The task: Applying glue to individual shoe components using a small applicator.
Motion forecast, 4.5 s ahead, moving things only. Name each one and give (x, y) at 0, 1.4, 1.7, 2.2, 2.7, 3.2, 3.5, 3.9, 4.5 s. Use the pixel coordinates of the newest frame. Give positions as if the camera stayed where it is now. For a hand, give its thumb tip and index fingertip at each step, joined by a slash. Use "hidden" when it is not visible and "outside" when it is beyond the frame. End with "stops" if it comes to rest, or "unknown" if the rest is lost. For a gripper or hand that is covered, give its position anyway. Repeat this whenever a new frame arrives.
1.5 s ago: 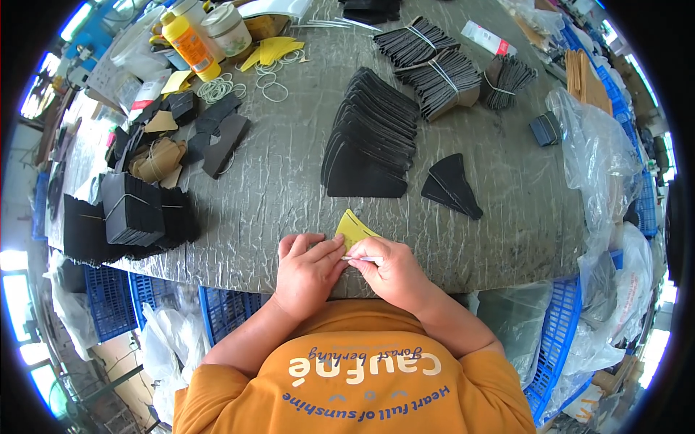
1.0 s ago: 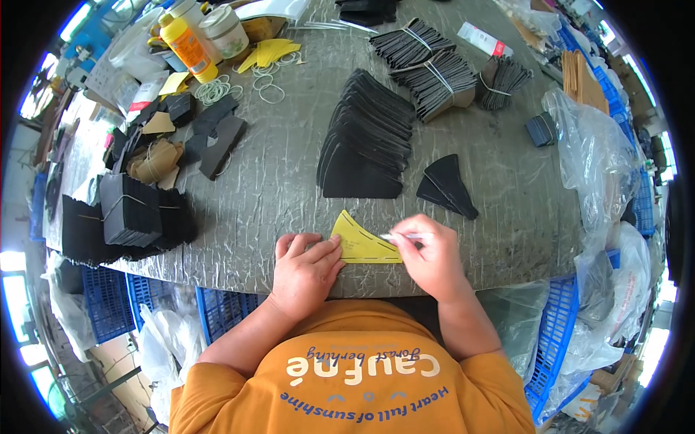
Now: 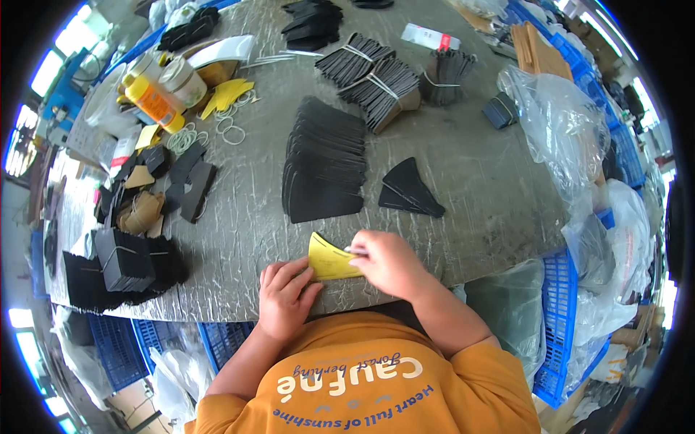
yellow pattern template: (331, 259) (451, 178) (443, 195) (443, 191) (436, 188) (450, 183) (436, 164) (320, 195) (336, 255)
white pen-like applicator: (357, 251) (478, 193) (459, 203) (460, 204) (451, 199) (464, 193) (457, 173) (347, 192) (360, 242)
small stack of black shoe pieces: (408, 190) (413, 203) (407, 189) (392, 198) (410, 202) (407, 181) stops
black curved shoe piece: (319, 203) (319, 203) (319, 203) (319, 203) (319, 203) (319, 203) (300, 196) (302, 217) hidden
left hand: (313, 288)/(312, 274) (382, 220)/(401, 197) (373, 187)/(362, 153) (363, 204)/(341, 165) (383, 206)/(384, 193) (385, 175)/(372, 144) (348, 189)/(342, 163) (286, 217)/(278, 196) (322, 285)/(315, 263)
right hand: (353, 261)/(352, 249) (459, 192)/(460, 193) (447, 207)/(443, 199) (448, 206)/(445, 200) (439, 200)/(434, 189) (455, 192)/(448, 183) (439, 175)/(434, 166) (338, 203)/(336, 188) (354, 254)/(355, 242)

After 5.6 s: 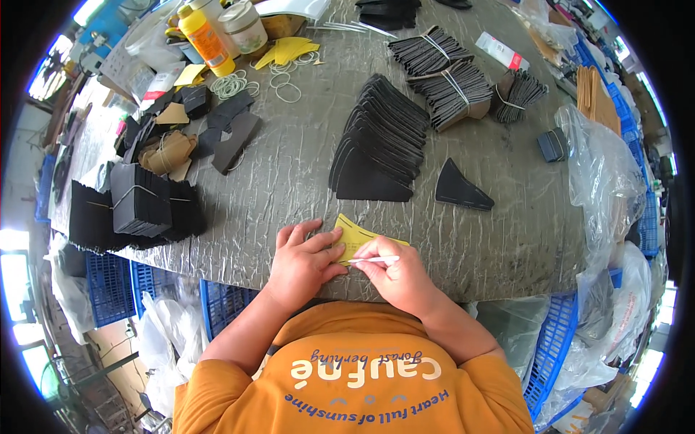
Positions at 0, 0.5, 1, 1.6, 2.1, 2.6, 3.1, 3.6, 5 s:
yellow pattern template: (359, 239) (364, 243) (356, 242) (357, 237) (360, 241) (427, 203) (454, 187) (472, 195) (362, 232)
white pen-like applicator: (374, 259) (420, 247) (368, 222) (379, 258) (387, 228) (442, 198) (480, 176) (504, 194) (382, 248)
black curved shoe piece: (367, 181) (367, 181) (367, 181) (367, 181) (367, 181) (367, 181) (367, 181) (351, 171) hidden
left hand: (338, 273)/(338, 251) (339, 272)/(340, 250) (339, 272)/(340, 252) (340, 269)/(341, 249) (339, 269)/(340, 249) (333, 264)/(331, 246) (426, 216)/(428, 190) (400, 198)/(402, 164) (345, 258)/(345, 245)
right hand: (358, 261)/(363, 261) (404, 251)/(410, 251) (355, 225)/(355, 223) (364, 262)/(368, 262) (381, 239)/(381, 233) (442, 213)/(444, 204) (466, 194)/(471, 190) (484, 201)/(485, 203) (380, 255)/(378, 226)

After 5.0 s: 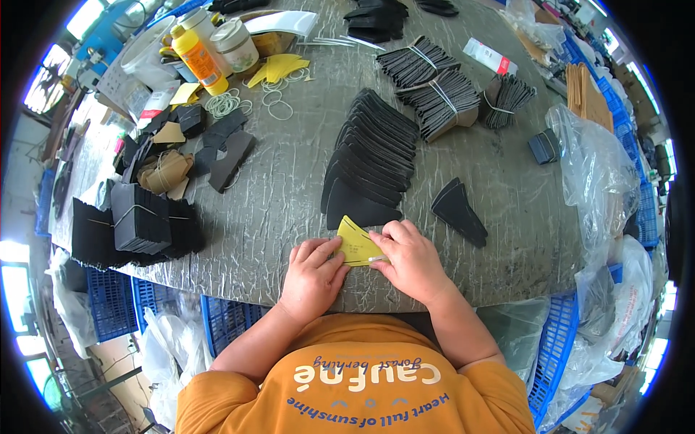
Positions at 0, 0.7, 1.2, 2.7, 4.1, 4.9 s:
white pen-like applicator: (378, 259) (380, 258) (388, 253) (420, 229) (395, 269) (369, 267)
right hand: (376, 266)/(373, 238) (376, 266)/(374, 238) (375, 254)/(379, 255) (412, 236)/(410, 229) (385, 277)/(387, 255) (359, 272)/(366, 266)

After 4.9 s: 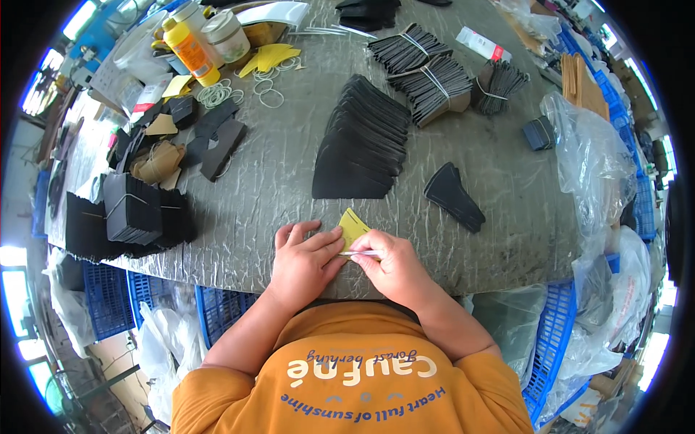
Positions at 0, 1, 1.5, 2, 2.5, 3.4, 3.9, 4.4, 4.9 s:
yellow pattern template: (353, 229) (362, 239) (358, 238) (363, 239) (363, 239) (402, 218) (355, 236) (353, 235) (348, 227)
white pen-like applicator: (361, 253) (405, 251) (373, 214) (405, 233) (418, 241) (440, 221) (380, 247) (379, 248) (363, 248)
black curved shoe piece: (344, 181) (344, 181) (344, 181) (344, 181) (344, 181) (355, 231) hidden hidden hidden
left hand: (338, 262)/(341, 244) (335, 263)/(339, 243) (337, 263)/(340, 245) (334, 261)/(338, 243) (333, 260)/(337, 244) (345, 282)/(347, 252) (334, 263)/(335, 239) (330, 261)/(333, 236) (330, 260)/(334, 236)
right hand: (351, 258)/(358, 252) (398, 251)/(403, 250) (364, 215)/(367, 213) (397, 233)/(401, 230) (415, 239)/(415, 232) (426, 227)/(427, 221) (373, 254)/(372, 233) (371, 257)/(370, 234) (351, 250)/(355, 246)

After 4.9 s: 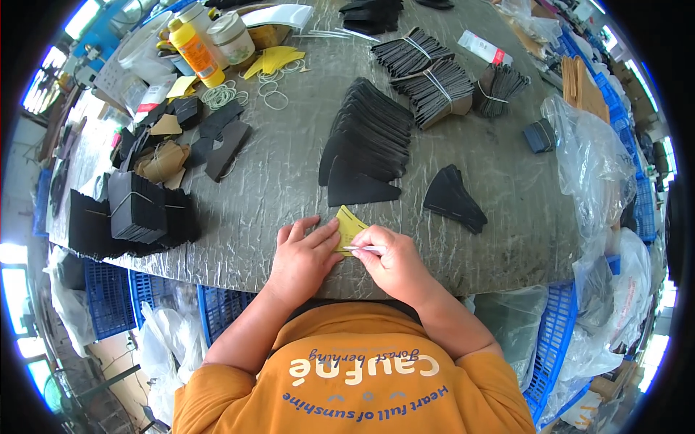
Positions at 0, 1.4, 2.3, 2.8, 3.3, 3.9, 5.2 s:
yellow pattern template: (351, 228) (361, 236) (381, 226) (360, 243) (360, 243) (352, 234) (359, 242)
white pen-like applicator: (366, 248) (417, 229) (420, 230) (384, 257) (386, 254) (368, 255) (378, 225)
black curved shoe piece: (358, 186) (358, 186) (353, 246) hidden hidden hidden hidden
left hand: (333, 261)/(337, 237) (331, 259)/(335, 237) (340, 284)/(344, 262) (341, 269)/(342, 251) stops
right hand: (355, 251)/(359, 246) (403, 230)/(407, 224) (407, 237)/(407, 226) (377, 266)/(377, 242) (380, 259)/(381, 241) (354, 258)/(359, 255) (367, 228)/(370, 227)

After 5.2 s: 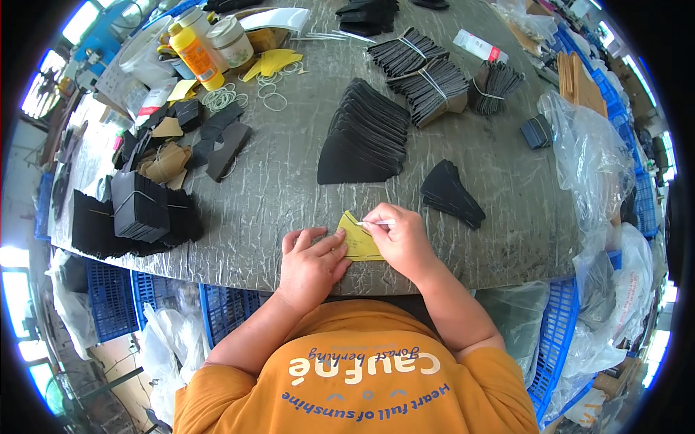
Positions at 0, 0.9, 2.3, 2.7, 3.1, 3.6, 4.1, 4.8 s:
yellow pattern template: (358, 240) (364, 240) (351, 233) (349, 245) (345, 244) (346, 243) (342, 239) (352, 244)
white pen-like applicator: (377, 222) (415, 243) (370, 229) (371, 257) (369, 256) (368, 255) (363, 256) (406, 246)
black curved shoe piece: (347, 166) (347, 166) hidden (328, 227) hidden hidden hidden hidden
left hand: (343, 264)/(342, 249) (340, 263)/(341, 251) (334, 262)/(334, 242) (334, 272)/(332, 254) (329, 271)/(327, 253) stops
right hand: (366, 225)/(369, 225) (408, 244)/(411, 242) (369, 236)/(369, 223) (369, 268)/(365, 242) (366, 266)/(361, 239) (365, 266)/(360, 239) (352, 257)/(357, 256) (400, 247)/(402, 246)

